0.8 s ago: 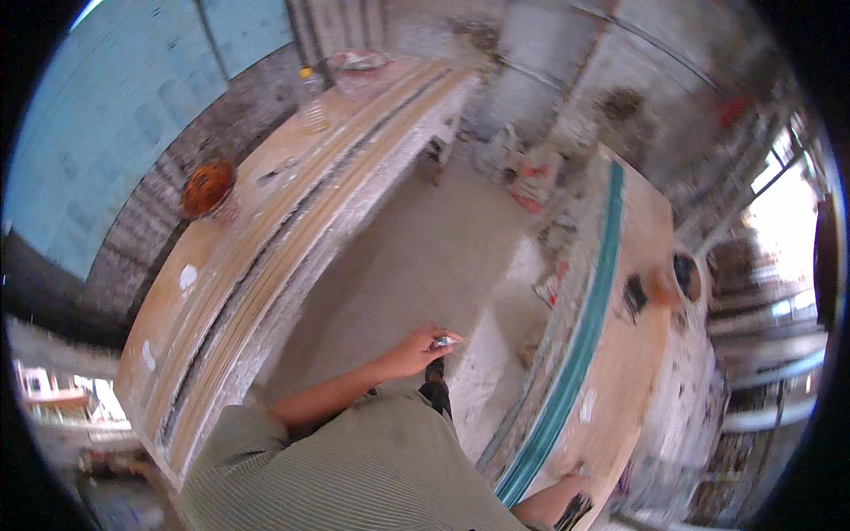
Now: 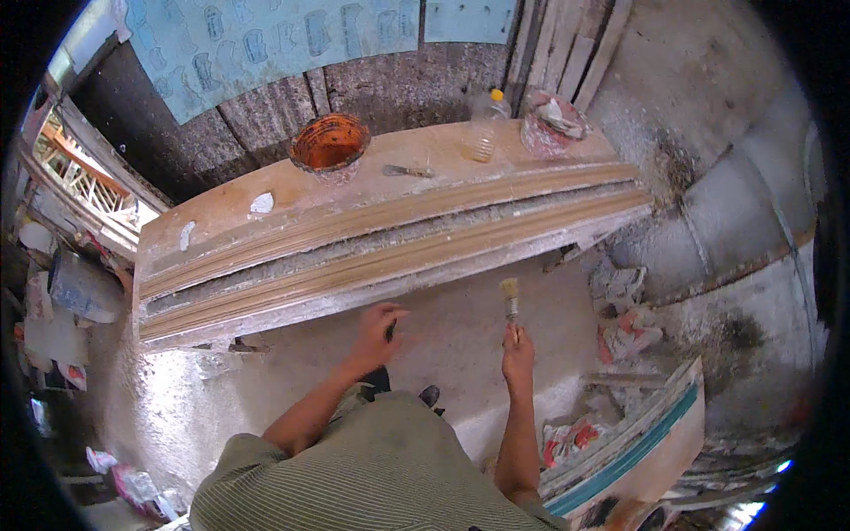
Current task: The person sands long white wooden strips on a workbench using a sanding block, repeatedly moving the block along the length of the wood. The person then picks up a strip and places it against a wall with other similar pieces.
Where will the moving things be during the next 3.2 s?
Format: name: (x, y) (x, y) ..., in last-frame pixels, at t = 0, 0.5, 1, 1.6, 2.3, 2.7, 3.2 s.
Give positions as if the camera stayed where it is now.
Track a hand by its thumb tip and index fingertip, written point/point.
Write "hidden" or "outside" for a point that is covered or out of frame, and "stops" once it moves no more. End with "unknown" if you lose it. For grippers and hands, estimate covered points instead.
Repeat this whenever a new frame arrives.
wooden-handled paintbrush: (511, 303) (357, 146) (347, 167) (337, 164) (325, 136) (329, 151) (479, 195)
small metal scraper: (390, 329) (296, 268) (301, 271) (302, 271) (299, 270) (306, 258) (406, 268)
left hand: (401, 337)/(404, 316) (303, 264)/(292, 253) (309, 266)/(301, 260) (308, 270)/(302, 261) (305, 266)/(298, 259) (314, 254)/(308, 247) (421, 267)/(420, 261)
right hand: (509, 327)/(510, 324) (374, 160)/(379, 148) (359, 158)/(362, 159) (342, 170)/(344, 170) (340, 149)/(341, 149) (339, 161)/(336, 152) (480, 221)/(481, 226)

